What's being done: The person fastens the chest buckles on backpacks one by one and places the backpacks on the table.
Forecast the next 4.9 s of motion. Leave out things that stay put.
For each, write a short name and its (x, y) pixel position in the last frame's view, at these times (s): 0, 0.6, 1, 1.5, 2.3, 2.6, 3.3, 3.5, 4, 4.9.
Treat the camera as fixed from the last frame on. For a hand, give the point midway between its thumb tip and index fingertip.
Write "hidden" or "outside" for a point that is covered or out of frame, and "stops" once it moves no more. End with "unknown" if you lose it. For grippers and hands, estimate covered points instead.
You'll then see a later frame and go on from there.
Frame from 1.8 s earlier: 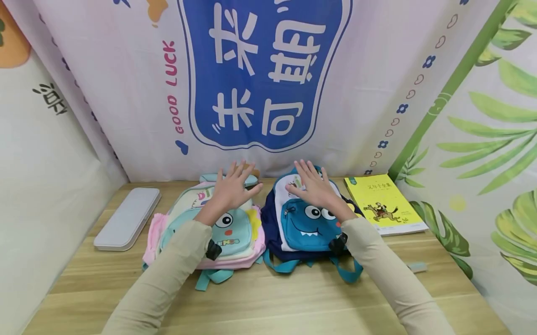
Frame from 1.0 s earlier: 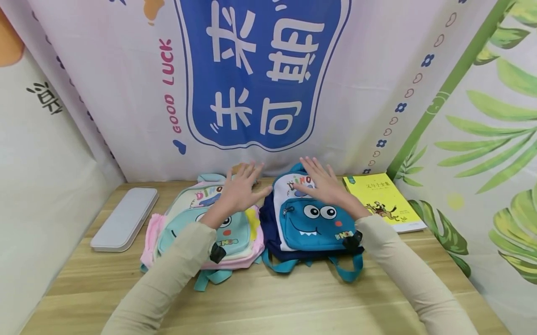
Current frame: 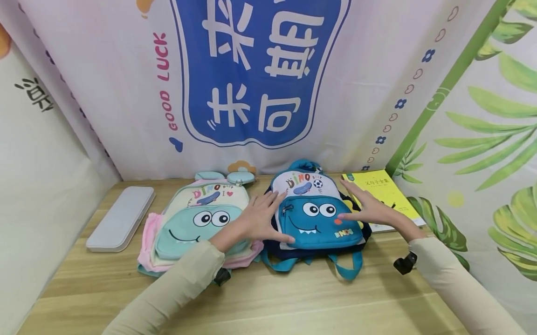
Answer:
navy and teal dinosaur backpack: (314, 213) (313, 213) (313, 213) (313, 213) (318, 210) (320, 208) (323, 204) (323, 204) (324, 202) (317, 199)
left hand: (282, 214) (278, 220) (279, 222) (280, 222) (282, 225) (283, 225) (285, 226) (287, 226) (298, 227) (300, 227)
right hand: (332, 197) (343, 216) (345, 220) (347, 220) (351, 208) (351, 201) (349, 185) (347, 182) (339, 171) (313, 161)

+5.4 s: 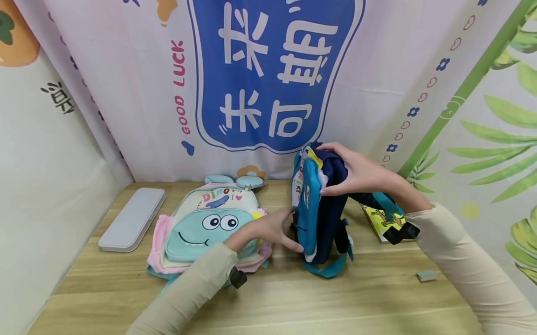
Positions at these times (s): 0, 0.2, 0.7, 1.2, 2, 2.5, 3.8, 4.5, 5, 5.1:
navy and teal dinosaur backpack: (322, 205) (320, 204) (316, 206) (315, 206) (304, 205) (298, 206) (306, 218) (315, 223) (319, 222) (320, 222)
left hand: (294, 222) (295, 198) (307, 163) (301, 166) (281, 171) (269, 172) (264, 204) (271, 224) (277, 233) (278, 233)
right hand: (312, 168) (309, 170) (303, 172) (304, 173) (307, 180) (312, 199) (312, 234) (320, 239) stops

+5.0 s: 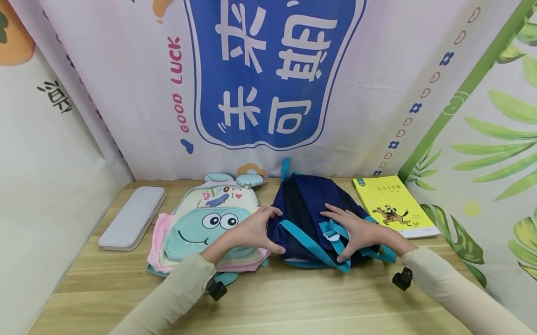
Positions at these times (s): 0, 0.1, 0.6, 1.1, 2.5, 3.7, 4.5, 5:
left hand: (276, 231) (277, 231) (277, 231) (282, 224) (329, 218) (328, 222) (318, 221) (316, 220)
right hand: (321, 235) (321, 233) (319, 231) (321, 231) (330, 221) (330, 222) (328, 222) (326, 226)

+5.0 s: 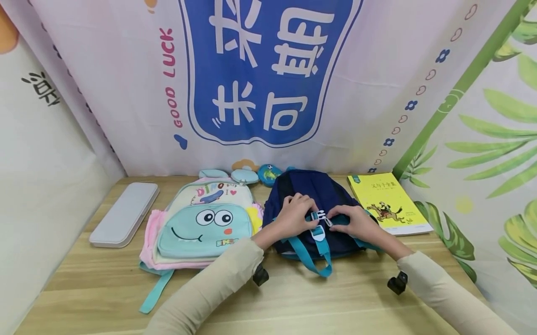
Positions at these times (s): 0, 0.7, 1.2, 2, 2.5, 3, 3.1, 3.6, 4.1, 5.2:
left hand: (311, 217) (311, 216) (312, 215) (313, 216) (314, 215) (315, 215) (315, 215) (317, 214) (316, 215) (238, 200)
right hand: (321, 223) (324, 219) (326, 211) (324, 214) (323, 213) (323, 214) (323, 214) (323, 213) (320, 215) (278, 200)

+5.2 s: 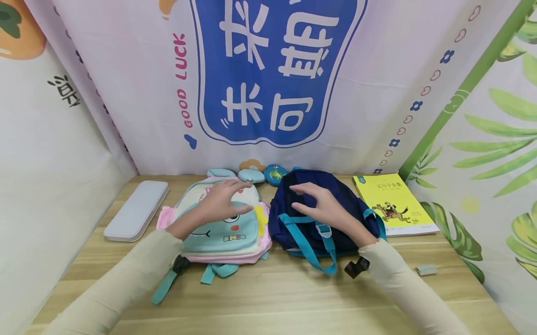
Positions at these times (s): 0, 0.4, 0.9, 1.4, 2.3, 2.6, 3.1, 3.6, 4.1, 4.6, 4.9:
pink and mint dinosaur backpack: (216, 221) (216, 221) (216, 221) (215, 221) (215, 221) (215, 220) (215, 220) (219, 219) (224, 217) (232, 211) (235, 208)
left hand: (244, 197) (206, 210) (182, 224) (182, 229) (183, 230) (182, 230) (182, 231) (186, 233) (190, 232) (201, 228) (205, 226)
right hand: (284, 198) (255, 213) (255, 228) (255, 229) (256, 218) (255, 216) (253, 219) (254, 215) (255, 212) (256, 198) (255, 190)

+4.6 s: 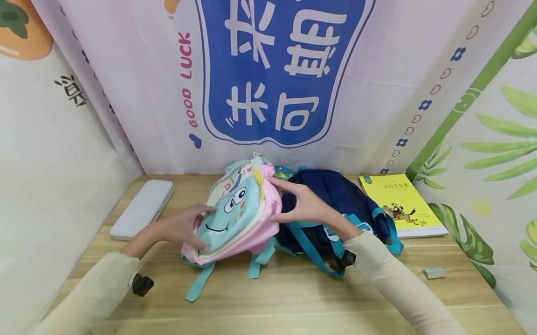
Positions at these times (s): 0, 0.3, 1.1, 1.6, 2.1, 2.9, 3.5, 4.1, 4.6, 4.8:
pink and mint dinosaur backpack: (237, 211) (240, 208) (250, 203) (253, 200) (249, 199) (237, 200) (235, 199) (226, 199) (219, 197) (216, 198)
left hand: (205, 228) (210, 227) (225, 225) (235, 224) (235, 225) (204, 157) (209, 160) (199, 163) (188, 165) (183, 167)
right hand: (261, 198) (261, 191) (251, 174) (242, 168) (229, 166) (215, 164) (214, 165) (219, 171) (235, 184) (242, 193)

